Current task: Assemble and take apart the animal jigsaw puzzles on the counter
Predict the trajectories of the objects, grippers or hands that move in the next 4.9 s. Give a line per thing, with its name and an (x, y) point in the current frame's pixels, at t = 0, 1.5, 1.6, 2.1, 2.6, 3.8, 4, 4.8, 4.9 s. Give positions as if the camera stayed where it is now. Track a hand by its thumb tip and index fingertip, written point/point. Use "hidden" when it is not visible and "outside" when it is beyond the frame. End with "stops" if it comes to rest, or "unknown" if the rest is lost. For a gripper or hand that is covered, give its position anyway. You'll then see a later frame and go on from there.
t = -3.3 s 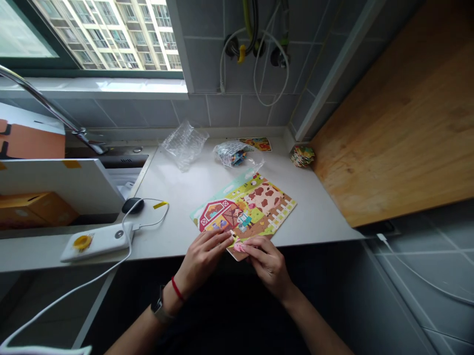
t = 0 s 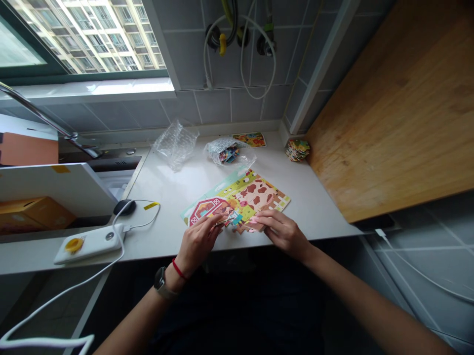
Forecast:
farm animal jigsaw puzzle: (237, 201) (234, 194) (233, 194) (229, 190) (225, 193) (225, 193) (225, 201) (208, 203) (208, 204)
stack of pink and yellow puzzle pieces: hidden hidden hidden hidden (267, 206) (293, 188) (300, 188) (293, 190) (292, 191)
left hand: (221, 224)/(225, 216) (229, 215)/(240, 208) (227, 212)/(236, 202) (235, 202)/(238, 195) (246, 207)/(256, 202) (272, 211)/(272, 186) (282, 216)/(274, 190) (249, 230)/(256, 217) (245, 229)/(254, 220)
right hand: (265, 225)/(253, 220) (267, 209)/(256, 204) (267, 212)/(255, 206) (272, 209)/(263, 202) (271, 209)/(261, 202) (287, 194)/(292, 189) (294, 191)/(299, 188) (287, 195)/(293, 192) (286, 195)/(292, 192)

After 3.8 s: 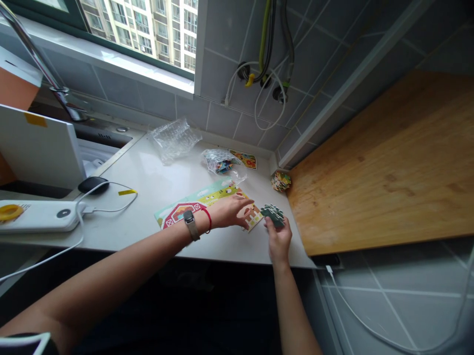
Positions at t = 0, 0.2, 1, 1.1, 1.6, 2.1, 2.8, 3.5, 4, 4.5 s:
farm animal jigsaw puzzle: (210, 200) (209, 209) (191, 206) (190, 207) (187, 198) stops
stack of pink and yellow puzzle pieces: (273, 214) (278, 215) (272, 216) (271, 216) (266, 217) (264, 217) (262, 218) (242, 220) (251, 230) (253, 228)
left hand: (250, 229)/(255, 207) (256, 237)/(255, 211) (223, 243)/(233, 232) (220, 242)/(230, 235) (218, 234)/(226, 223) (209, 231)/(227, 228) (225, 246)/(235, 240) (248, 214)/(251, 206) (255, 238)/(267, 219) (254, 233)/(270, 223)
right hand: (267, 217)/(271, 215) (273, 216)/(277, 215) (267, 218)/(271, 217) (266, 218)/(271, 217) (260, 219)/(266, 215) (258, 219)/(264, 215) (258, 219)/(264, 216) (247, 226)/(247, 220) (255, 239)/(255, 222) (261, 235)/(259, 225)

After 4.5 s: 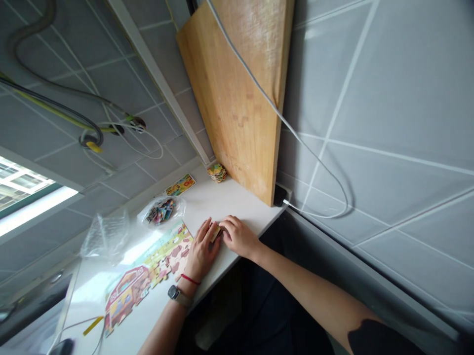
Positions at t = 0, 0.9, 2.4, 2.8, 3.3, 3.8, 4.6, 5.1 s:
stack of pink and yellow puzzle pieces: (217, 234) (212, 233) (209, 238) (209, 237) stops
left hand: (218, 238)/(218, 221) (212, 240)/(208, 223) (198, 265)/(185, 244) (181, 273)/(178, 255) (155, 297)/(156, 279) (147, 303)/(152, 289) (125, 313)/(127, 293) (131, 303)/(131, 266)
right hand: (225, 233)/(216, 229) (230, 235)/(222, 235) (201, 260)/(198, 231) (202, 250)/(200, 228) (184, 273)/(171, 272) (162, 286)/(148, 283) (178, 287)/(167, 275) (177, 292)/(171, 271)

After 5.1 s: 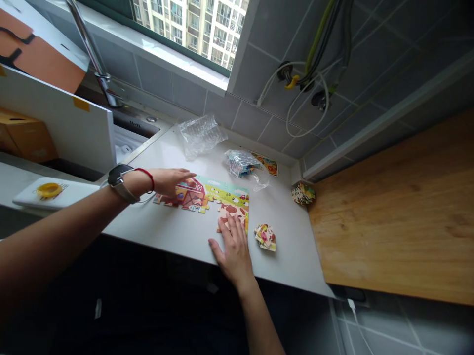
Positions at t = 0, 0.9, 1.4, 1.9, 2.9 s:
bunch of barn-door puzzle pieces: hidden (176, 179) (179, 164) (180, 182) (172, 187)
left hand: (177, 200)/(194, 175) (174, 186)/(179, 176) (186, 165)/(181, 158) (176, 196)/(183, 178) (168, 195)/(181, 179)

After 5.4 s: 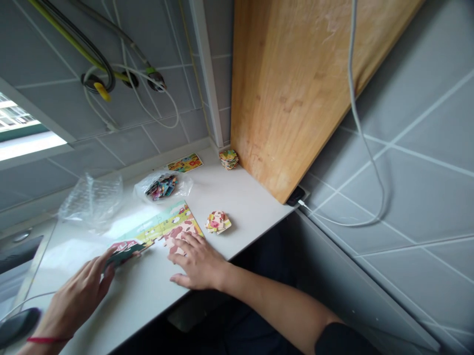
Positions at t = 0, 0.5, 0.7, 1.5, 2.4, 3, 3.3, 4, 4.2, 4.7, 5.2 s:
bunch of barn-door puzzle pieces: (124, 253) (110, 259) (124, 255) (155, 251) (161, 253) (162, 252) (158, 254) (157, 254) (158, 254) (160, 253) (162, 252)
black phone with white charging cable: (295, 197) (295, 197) (295, 197) (295, 197) (295, 197) (297, 199) (297, 197) (301, 202) (303, 204) stops
left hand: (115, 269)/(119, 243) (112, 265)/(110, 259) (126, 254)/(122, 253) (164, 258)/(158, 239) (170, 255)/(169, 242) (172, 254)/(171, 243) (169, 255)/(170, 245) stops
right hand: (169, 281)/(169, 257) (170, 281)/(169, 257) (170, 282)/(168, 257) (175, 271)/(168, 254) (182, 274)/(171, 275) (295, 206)/(298, 188) (293, 205)/(297, 191) (298, 210)/(305, 192) (303, 215)/(312, 197) (304, 225)/(309, 200) (174, 287)/(173, 282)

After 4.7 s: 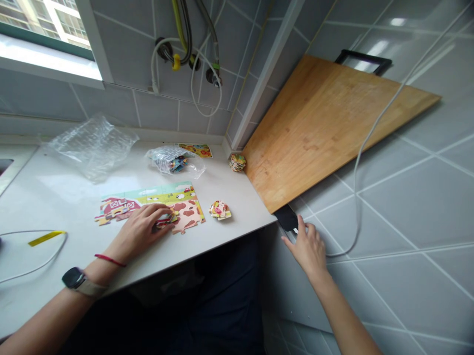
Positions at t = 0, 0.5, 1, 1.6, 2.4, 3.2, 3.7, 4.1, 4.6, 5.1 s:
bunch of barn-door puzzle pieces: (166, 219) (167, 219) (157, 203) (172, 213) stops
bunch of red barn-roof puzzle pieces: hidden hidden hidden hidden (112, 198) (106, 196) (113, 190) (136, 194) (135, 198) (166, 219)
left hand: (174, 224)/(172, 214) (172, 224)/(173, 213) (161, 203)/(162, 188) (166, 217)/(168, 191) (110, 215)/(118, 192) (116, 204)/(113, 195) (120, 198)/(116, 188) (143, 193)/(133, 193) (139, 198)/(130, 198) (170, 222)/(161, 221)
right hand: (285, 232)/(295, 214) (174, 252)/(171, 248) (171, 240)/(167, 241) (169, 243)/(167, 245) (170, 242)/(168, 245) (171, 241)/(168, 245) (170, 242)/(168, 245) (170, 242)/(168, 245) (170, 241)/(166, 245) (179, 227)/(173, 232)

